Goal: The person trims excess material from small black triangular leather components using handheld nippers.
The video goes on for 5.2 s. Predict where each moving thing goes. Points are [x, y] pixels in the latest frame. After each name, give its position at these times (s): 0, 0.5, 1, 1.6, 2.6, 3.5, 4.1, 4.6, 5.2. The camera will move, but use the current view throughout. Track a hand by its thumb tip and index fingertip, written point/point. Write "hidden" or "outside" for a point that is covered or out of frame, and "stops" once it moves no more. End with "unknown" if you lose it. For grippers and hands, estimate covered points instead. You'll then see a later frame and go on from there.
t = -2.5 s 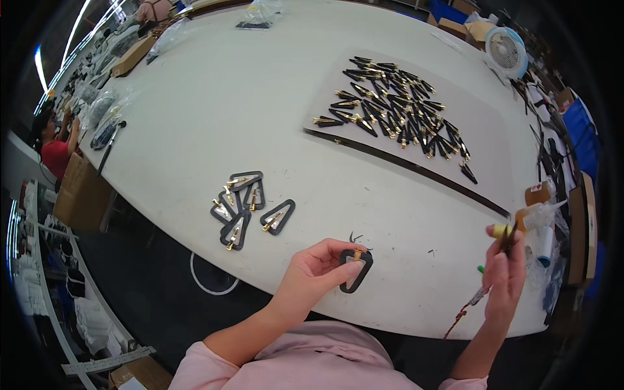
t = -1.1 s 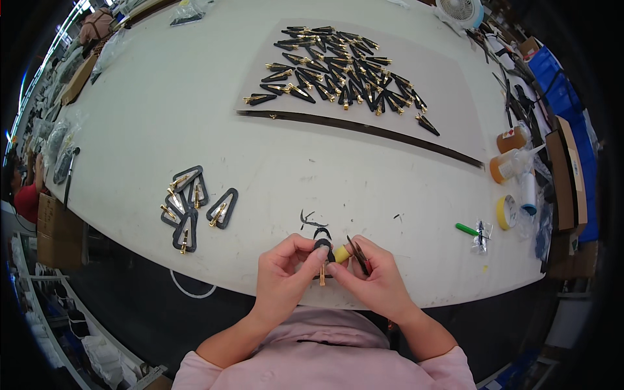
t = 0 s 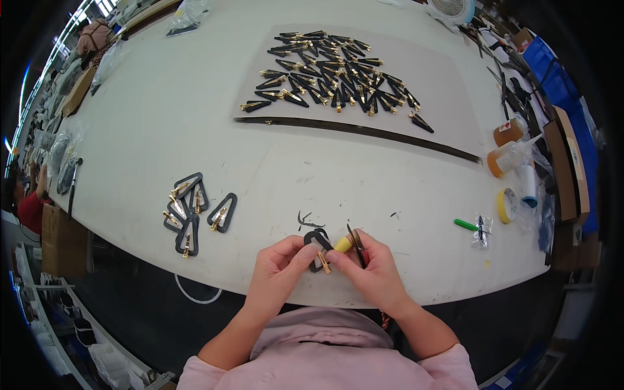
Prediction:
black triangular leather piece with gold clasp: [320, 252] [326, 244] [338, 251] [333, 255] [334, 253] [341, 264] [329, 256] [332, 259] [328, 250]
red-handled thread nippers: [358, 248] [372, 236] [383, 227] [375, 226] [368, 228] [376, 230] [361, 252] [371, 245] [366, 250]
left hand: [314, 251]/[323, 250] [325, 255]/[328, 247] [336, 260]/[340, 258] [325, 260]/[327, 254] [328, 259]/[326, 259] [334, 268]/[339, 263] [326, 260]/[329, 251] [328, 263]/[328, 251] [320, 250]/[324, 240]
right hand: [331, 254]/[339, 258] [342, 242]/[345, 242] [354, 238]/[352, 240] [344, 246]/[347, 241] [342, 242]/[341, 243] [348, 246]/[350, 246] [372, 247]/[353, 261] [351, 246]/[346, 249] [332, 264]/[341, 257]

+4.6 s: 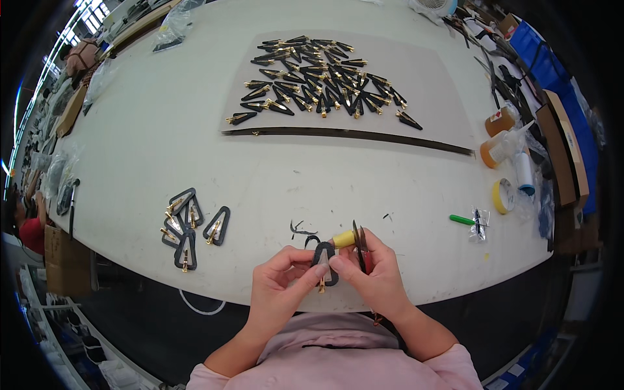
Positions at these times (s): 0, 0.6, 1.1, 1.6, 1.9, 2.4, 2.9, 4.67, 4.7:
red-handled thread nippers: [363, 249] [358, 254] [351, 259] [355, 251] [350, 259] [351, 253] [344, 254] [364, 238] [364, 237]
left hand: [321, 269]/[321, 257] [312, 257]/[315, 248] [317, 253]/[308, 258] [308, 242]/[318, 247] [322, 248]/[317, 254] [301, 232]/[314, 251] [311, 242]/[306, 254] [327, 274]/[326, 268] [327, 274]/[326, 268]
right hand: [342, 251]/[338, 254] [325, 270]/[335, 262] [322, 276]/[328, 268] [324, 267]/[330, 258] [322, 275]/[331, 268] [322, 272]/[331, 263] [316, 275]/[329, 268] [336, 258]/[338, 255] [336, 257]/[337, 256]

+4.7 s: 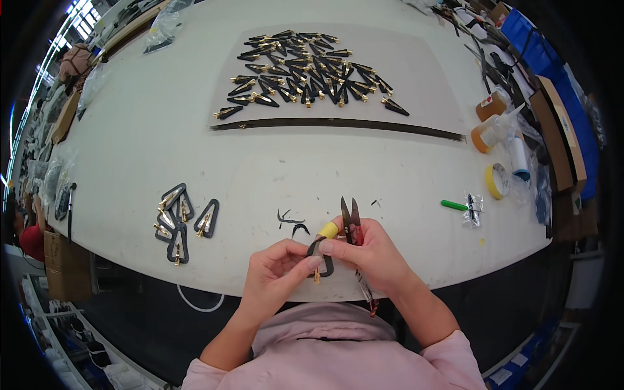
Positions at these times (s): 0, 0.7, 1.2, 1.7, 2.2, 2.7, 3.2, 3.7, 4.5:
black triangular leather piece with gold clasp: [321, 260] [318, 257] [311, 253] [313, 250] [314, 251] [314, 250] [314, 250] [314, 250] [287, 250]
red-handled thread nippers: [352, 223] [353, 225] [342, 240] [330, 250] [330, 254] hidden hidden hidden [335, 249]
left hand: [317, 262]/[315, 256] [312, 259]/[313, 249] [304, 257]/[304, 243] [309, 255]/[309, 238] [310, 256]/[310, 238] [309, 255]/[310, 239] [310, 255]/[311, 241] [309, 255]/[310, 239] [286, 254]/[290, 239]
right hand: [324, 244]/[325, 243] [325, 243]/[325, 240] [353, 232]/[339, 256] [336, 241]/[321, 261] [333, 240]/[325, 259] [332, 240]/[326, 260] [330, 241]/[325, 258] [329, 241]/[326, 257] [336, 244]/[325, 264]

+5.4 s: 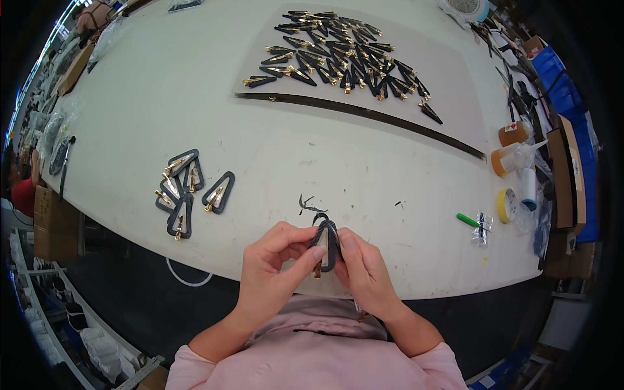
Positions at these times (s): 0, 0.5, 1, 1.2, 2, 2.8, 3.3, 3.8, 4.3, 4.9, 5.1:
black triangular leather piece with gold clasp: [325, 247] [327, 245] [327, 246] [324, 248] [303, 268] [274, 213] [302, 208] [317, 206] [307, 209] [333, 201] [342, 190]
red-handled thread nippers: [339, 248] [338, 237] [337, 236] [335, 236] [375, 230] [371, 216] [344, 225] [353, 232] [387, 220] [381, 189] [392, 187]
left hand: [321, 253]/[321, 230] [323, 252]/[323, 229] [323, 250]/[323, 229] [320, 252]/[322, 230] [299, 273]/[307, 243] [278, 216]/[267, 196] [322, 231]/[328, 215] [331, 230]/[330, 223] [314, 220]/[321, 214] [327, 243]/[340, 234] [320, 231]/[318, 227]
right hand: [346, 236]/[334, 260] [344, 235]/[337, 258] [343, 235]/[336, 257] [342, 239]/[334, 255] [368, 233]/[359, 240] [363, 228]/[366, 215] [348, 235]/[358, 202] [353, 246]/[360, 223] [372, 227]/[382, 212] [355, 197]/[355, 198] [364, 193]/[365, 194]

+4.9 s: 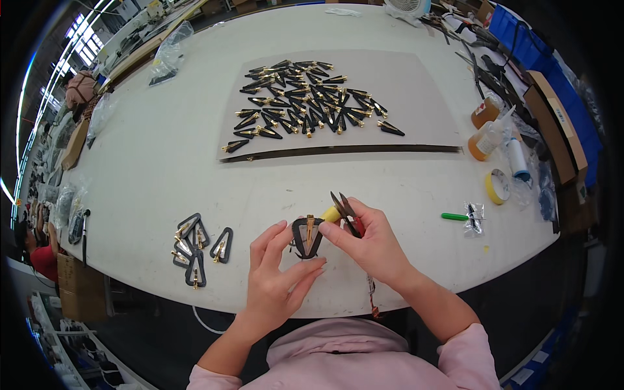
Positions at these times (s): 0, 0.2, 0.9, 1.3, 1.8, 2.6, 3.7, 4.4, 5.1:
black triangular leather piece with gold clasp: [308, 236] [312, 225] [330, 267] [307, 255] [299, 253] [307, 260] [311, 261] [310, 258] [304, 255]
red-handled thread nippers: [348, 215] [355, 212] [344, 241] [352, 249] [325, 265] [335, 264] stops
left hand: [315, 271]/[322, 261] [309, 263]/[305, 259] [326, 268]/[323, 255] [300, 256]/[296, 254] [288, 257]/[290, 249] [298, 266]/[292, 265] [300, 265]/[293, 266] [302, 259]/[297, 263] [299, 256]/[290, 258]
right hand: [324, 228]/[328, 229] [330, 223]/[335, 223] [334, 252]/[334, 241] [356, 254]/[346, 262] [329, 269]/[323, 277] [343, 253]/[335, 278] [341, 255]/[343, 281] [344, 255]/[327, 273] [342, 263]/[334, 281]

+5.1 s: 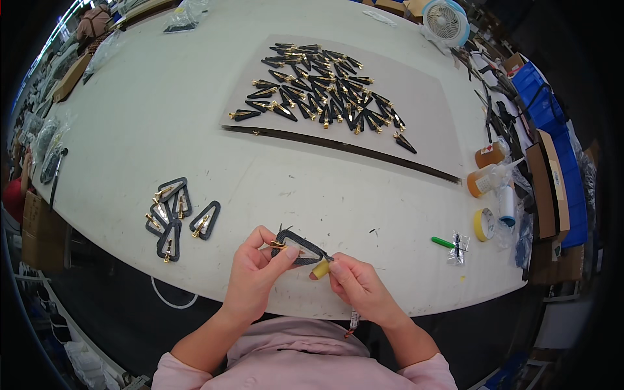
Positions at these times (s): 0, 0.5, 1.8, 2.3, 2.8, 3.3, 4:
black triangular leather piece with gold clasp: [297, 249] [280, 228] [299, 275] [300, 280] stops
red-handled thread nippers: [329, 259] [326, 259] [320, 265] [314, 268] stops
left hand: [292, 249]/[282, 248] [273, 226]/[267, 222] [296, 277]/[299, 260] [297, 286]/[301, 263] stops

